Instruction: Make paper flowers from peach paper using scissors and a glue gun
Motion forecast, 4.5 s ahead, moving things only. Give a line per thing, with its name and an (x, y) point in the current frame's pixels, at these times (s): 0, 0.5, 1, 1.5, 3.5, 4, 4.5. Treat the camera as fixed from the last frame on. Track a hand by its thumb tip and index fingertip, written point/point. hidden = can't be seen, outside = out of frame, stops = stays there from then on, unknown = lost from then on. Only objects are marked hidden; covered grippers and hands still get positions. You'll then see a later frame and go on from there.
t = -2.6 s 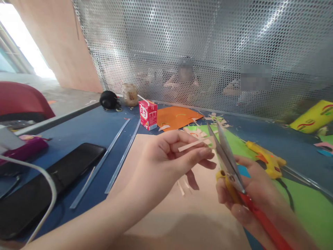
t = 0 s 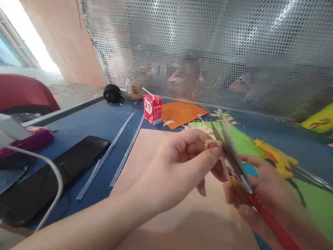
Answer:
scissors with red and yellow handles: hidden hidden hidden (234, 165) (248, 188) (247, 187) (245, 188)
two-pronged peach paper cutout: (220, 154) (220, 173) (195, 179) (195, 179) (223, 169) (217, 168) (220, 171)
left hand: (223, 148)/(222, 157) (222, 146)/(230, 167) (197, 144)/(211, 150) (199, 171)/(201, 152) (213, 153)/(207, 127) (212, 148)/(206, 124) (208, 147)/(203, 121)

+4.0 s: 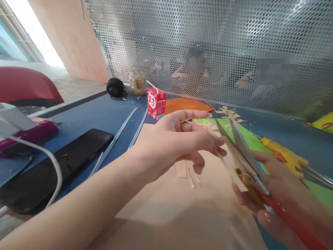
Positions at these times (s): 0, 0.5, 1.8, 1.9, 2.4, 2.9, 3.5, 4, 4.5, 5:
scissors with red and yellow handles: (259, 186) (256, 186) (258, 186) (258, 186) (259, 185) (257, 184) (256, 183) (255, 182) stops
two-pronged peach paper cutout: (231, 164) (235, 167) (223, 160) (220, 157) (226, 153) (222, 145) (219, 139) (217, 139) (218, 139) (222, 141)
left hand: (223, 142)/(216, 117) (219, 141)/(213, 114) (220, 140)/(213, 116) (221, 139)/(214, 115) (221, 137)/(212, 115) (221, 133)/(210, 112) (225, 127)/(210, 110) (219, 126)/(205, 108) (219, 126)/(205, 106) (218, 129)/(203, 109)

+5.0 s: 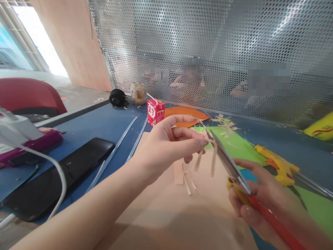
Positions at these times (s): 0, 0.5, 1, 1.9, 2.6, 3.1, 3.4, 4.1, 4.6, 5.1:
left hand: (207, 140)/(196, 122) (210, 141)/(198, 123) (207, 137)/(195, 121) (209, 138)/(198, 124) (210, 142)/(202, 128) (210, 140)/(201, 126) (212, 142)/(203, 127) stops

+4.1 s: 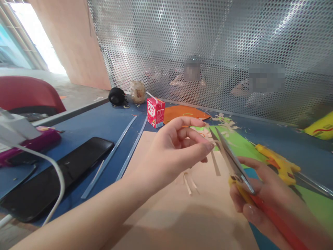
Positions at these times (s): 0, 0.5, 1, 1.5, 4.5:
left hand: (214, 142)/(205, 128) (213, 142)/(206, 129) (213, 141)/(204, 128) (210, 136)/(201, 125) (212, 144)/(204, 128)

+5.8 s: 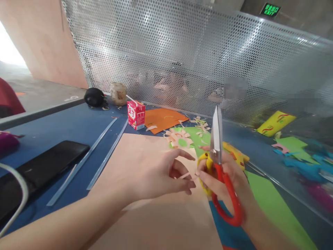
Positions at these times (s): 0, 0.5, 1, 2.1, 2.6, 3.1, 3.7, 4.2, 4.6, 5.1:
scissors with red and yellow handles: (216, 157) (215, 155) (209, 159) (200, 170) (199, 171) (200, 173) (203, 173) stops
two-pronged peach paper cutout: (190, 174) (192, 166) (186, 166) (178, 151) (175, 142) (174, 148) stops
left hand: (196, 180)/(193, 162) (194, 173)/(188, 156) (195, 171)/(190, 156) (186, 147)/(178, 146) (183, 143)/(178, 144) (185, 145)/(178, 146) (186, 147)/(177, 147) stops
right hand: (196, 168)/(202, 152) (194, 168)/(205, 150) (191, 174)/(200, 150) (189, 181)/(195, 157) (187, 183)/(194, 157) (187, 179)/(195, 158) (190, 182)/(194, 158) stops

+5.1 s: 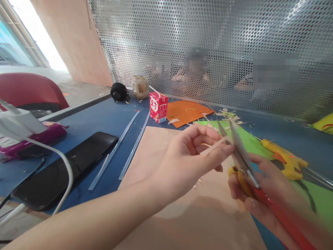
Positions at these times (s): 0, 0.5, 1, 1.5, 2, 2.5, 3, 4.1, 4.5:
two-pronged peach paper cutout: (217, 144) (219, 144) (220, 142) (217, 138) (219, 132) (218, 132) (215, 131) (215, 135) (216, 137)
left hand: (235, 144)/(220, 144) (235, 143)/(222, 143) (235, 143)/(223, 143) (231, 140)/(214, 137) (226, 137)/(215, 135) (223, 130)/(216, 131) (223, 129)/(217, 131) (232, 138)/(220, 135) (231, 140)/(221, 142)

